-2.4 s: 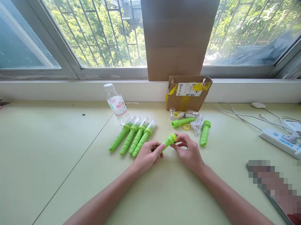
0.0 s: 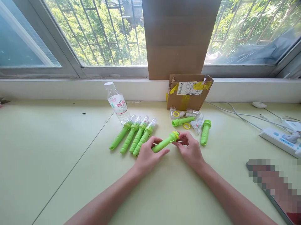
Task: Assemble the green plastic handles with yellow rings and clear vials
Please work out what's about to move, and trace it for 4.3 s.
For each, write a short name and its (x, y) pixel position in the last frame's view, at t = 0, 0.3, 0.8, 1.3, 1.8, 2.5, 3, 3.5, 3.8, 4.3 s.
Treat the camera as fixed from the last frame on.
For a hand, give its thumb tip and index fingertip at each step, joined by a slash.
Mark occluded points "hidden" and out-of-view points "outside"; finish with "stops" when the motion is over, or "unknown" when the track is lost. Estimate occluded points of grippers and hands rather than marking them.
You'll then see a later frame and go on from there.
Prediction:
left hand: (168, 148)/(163, 145) (165, 146)/(161, 143) (165, 145)/(161, 143) (165, 143)/(162, 143) (167, 147)/(161, 141) (167, 146)/(161, 145) (168, 146)/(162, 148) (167, 146)/(165, 148) (167, 145)/(165, 152) (166, 143)/(167, 147)

